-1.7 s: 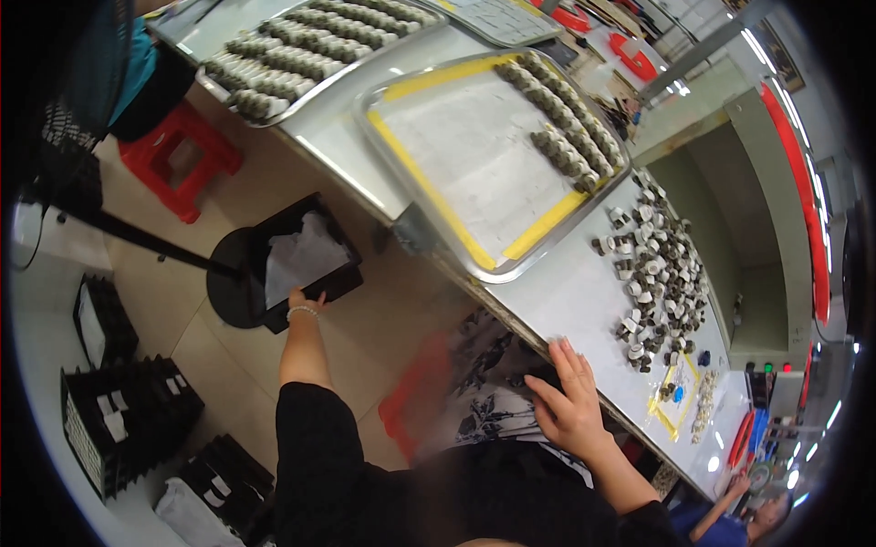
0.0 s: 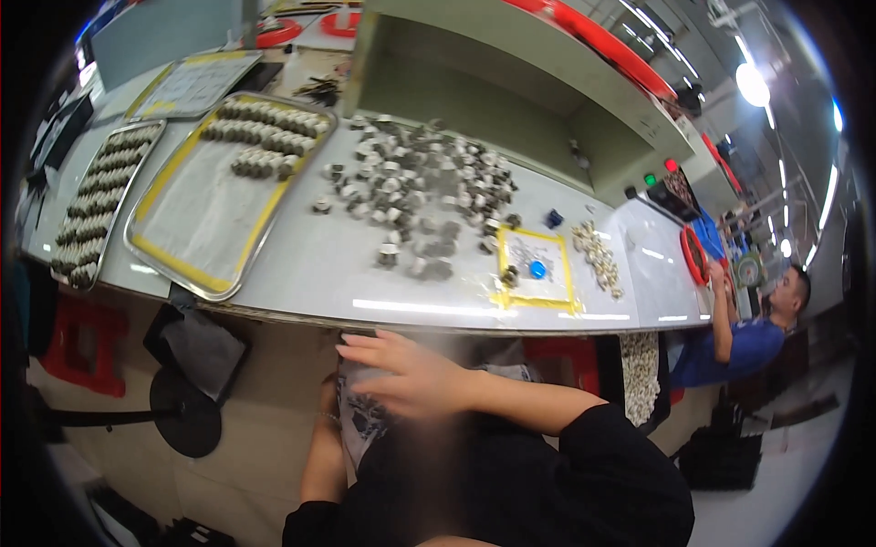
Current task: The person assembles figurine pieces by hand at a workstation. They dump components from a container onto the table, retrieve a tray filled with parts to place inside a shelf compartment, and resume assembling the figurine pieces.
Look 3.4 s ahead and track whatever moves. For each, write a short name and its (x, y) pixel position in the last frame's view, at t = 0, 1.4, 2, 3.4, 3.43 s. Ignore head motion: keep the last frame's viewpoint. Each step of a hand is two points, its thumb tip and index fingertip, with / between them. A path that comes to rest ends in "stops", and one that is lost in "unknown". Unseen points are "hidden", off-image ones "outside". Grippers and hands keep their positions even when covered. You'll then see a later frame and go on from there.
left hand: (332, 377)/(340, 373) (396, 272)/(365, 198) (367, 290)/(322, 232) (359, 294)/(318, 247) (358, 295)/(318, 249)
right hand: (381, 402)/(358, 393) (503, 224)/(496, 197) (577, 344)/(570, 327) (361, 146)/(343, 131) (362, 150)/(342, 134)

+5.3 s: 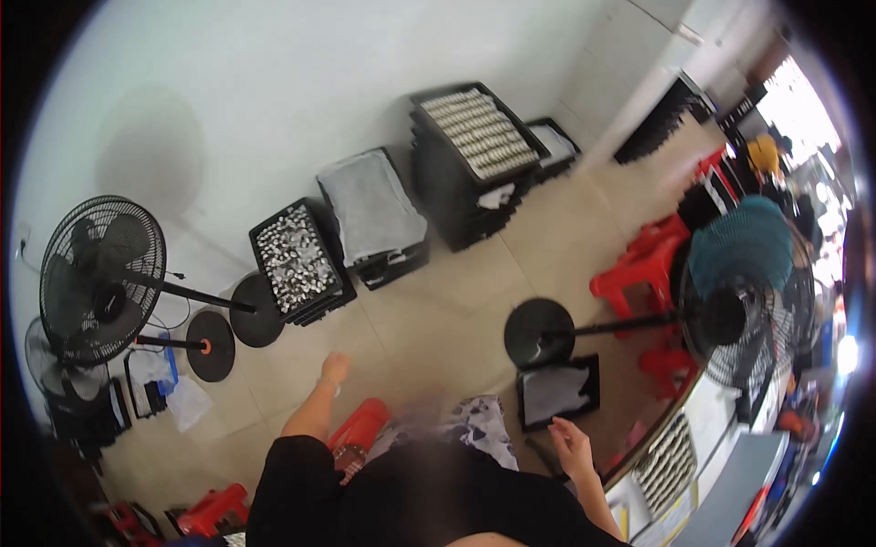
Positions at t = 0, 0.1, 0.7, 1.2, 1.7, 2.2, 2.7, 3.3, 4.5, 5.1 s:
black tray full of figurine parts: (297, 258) (297, 258) (297, 258) (297, 258) (287, 278) (288, 278) (286, 272) (324, 352) (367, 466) (363, 480)
white liner sheet: hidden hidden hidden (274, 248) (278, 258) (281, 260) (280, 256) (314, 344) (360, 466) (372, 485)
left hand: (351, 359)/(349, 361) (331, 399)/(330, 403) (332, 368)/(338, 371) (300, 312)/(302, 320) (304, 319)/(307, 322) (298, 322)/(303, 324) (305, 331)/(307, 333) (376, 428)/(384, 422) (447, 489)/(448, 476) (405, 497)/(413, 513)
right hand: (557, 430)/(558, 417) (549, 411)/(548, 401) (371, 290)/(370, 285) (299, 250)/(300, 250) (285, 221)/(288, 211) (290, 227)/(286, 215) (279, 224)/(279, 222) (312, 274)/(310, 273) (289, 415)/(286, 417) (349, 494)/(350, 504)

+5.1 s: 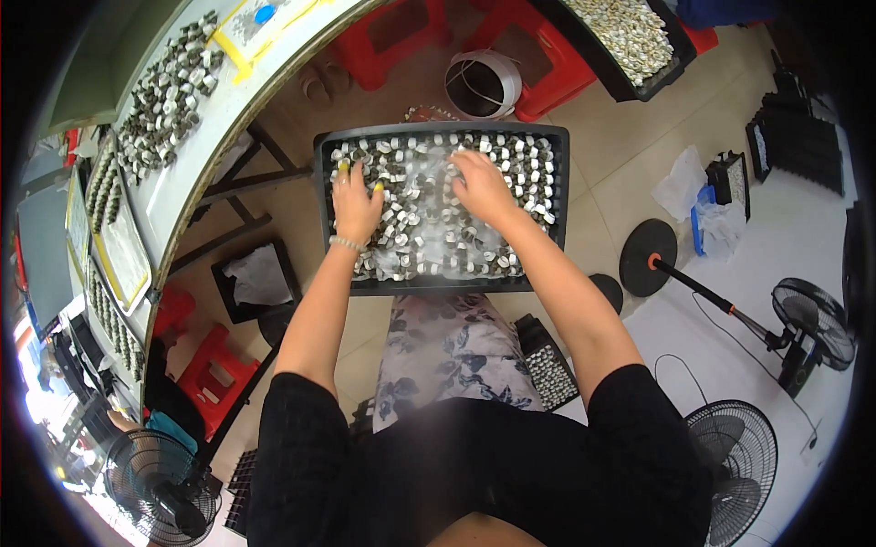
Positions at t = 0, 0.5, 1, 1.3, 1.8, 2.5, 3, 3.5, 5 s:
white liner sheet: (435, 232) (435, 232) (435, 232) (435, 232) (417, 177) (428, 189) (434, 195) (439, 186) (451, 194)
left hand: (379, 188)/(361, 162) (426, 230)/(423, 204) (410, 190)/(401, 175) (415, 222)/(412, 208) (396, 175)/(405, 154) (417, 193)/(417, 191) (425, 206)/(430, 187) (429, 183)/(421, 187) (417, 197)/(412, 200)
right hand: (460, 180)/(455, 159) (446, 199)/(441, 188) (440, 181)/(437, 165) (434, 160)/(433, 150) (427, 189)/(430, 175) (448, 194)/(451, 196) (451, 205)/(453, 198) (450, 192)/(458, 195) (482, 180)/(469, 171)

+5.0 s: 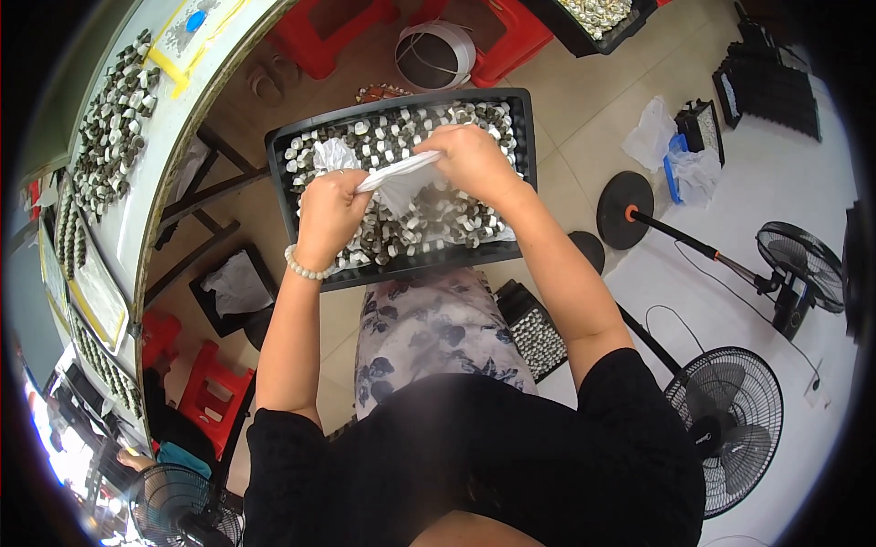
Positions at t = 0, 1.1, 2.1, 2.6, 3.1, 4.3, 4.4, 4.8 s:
white liner sheet: (402, 178) (363, 295) (338, 323) (288, 330) (237, 319) (240, 301) stops
left hand: (368, 187)/(364, 191) (251, 313)/(253, 305) (311, 381)/(316, 372) (248, 365)/(251, 357) (221, 331)/(222, 331) (412, 221)/(391, 181) (437, 237)/(425, 195) (390, 196)/(381, 160)
right hand: (435, 157)/(420, 149) (457, 249)/(447, 227) (446, 236)/(421, 221) (409, 242)/(405, 215) (426, 237)/(422, 210) (451, 186)/(449, 159) (455, 216)/(449, 184) (474, 178)/(461, 155)

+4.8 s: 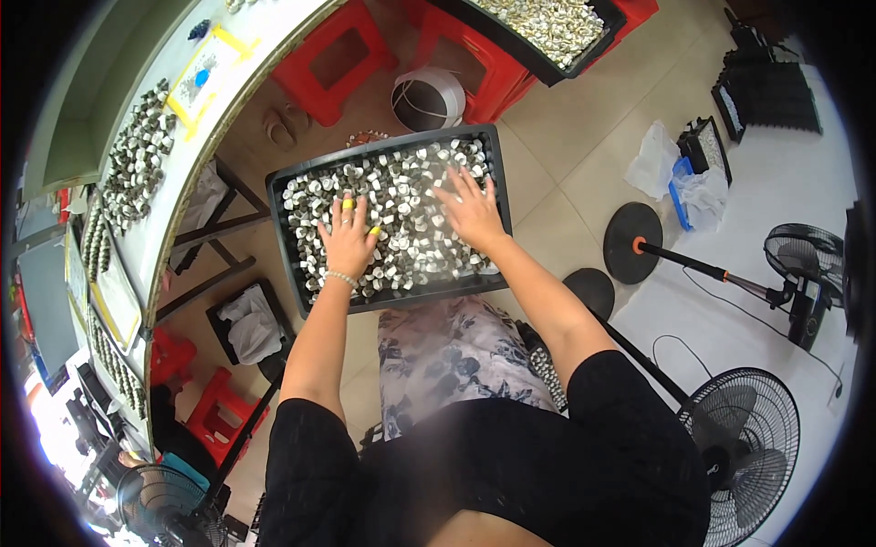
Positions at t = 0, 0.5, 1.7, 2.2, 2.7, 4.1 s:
black tray full of figurine parts: (390, 217) (391, 219) (187, 151) (132, 87) (152, 80) (136, 61)
left hand: (375, 232)/(366, 199) (298, 262)/(289, 262) (120, 272)/(124, 264) (86, 187)/(89, 183) (93, 167)/(99, 160) (101, 206)/(110, 185)
right hand: (452, 214)/(437, 192) (497, 246)/(504, 240) (485, 67)/(459, 28) outside outside (327, 25)/(337, 18)

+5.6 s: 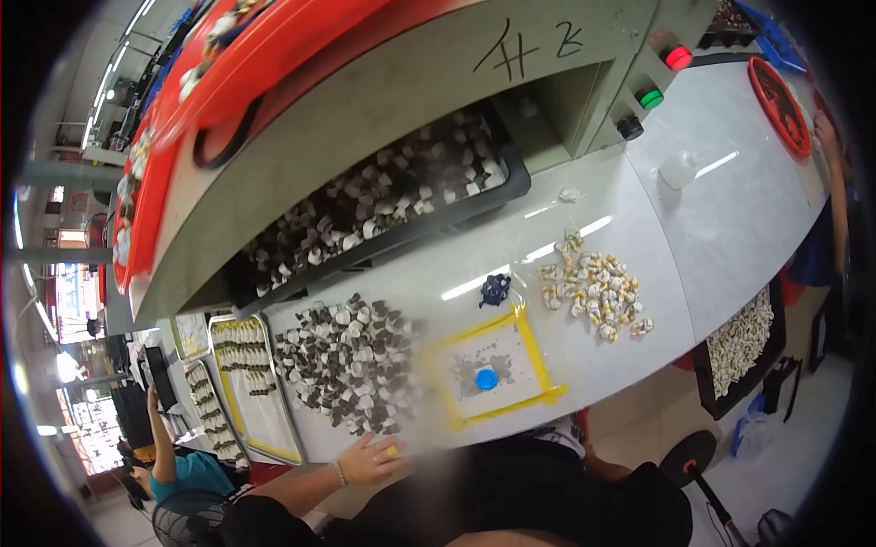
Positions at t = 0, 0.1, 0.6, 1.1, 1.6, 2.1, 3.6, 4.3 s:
dark and white figurine body: hidden hidden hidden hidden hidden hidden (392, 353) (431, 393)
small white and gold figurine piece: hidden hidden hidden hidden hidden hidden (531, 354) (495, 373)
left hand: (389, 474)/(408, 462) (394, 466)/(413, 455) (394, 441)/(369, 434) (376, 427)/(344, 420) (382, 428)/(346, 414) (390, 432)/(352, 415) (404, 373)/(400, 363) (433, 409)/(428, 387)
right hand: (571, 445)/(595, 430) (573, 421)/(589, 407) (588, 362)/(588, 354) (563, 411)/(558, 403) (467, 390)/(455, 378) unknown

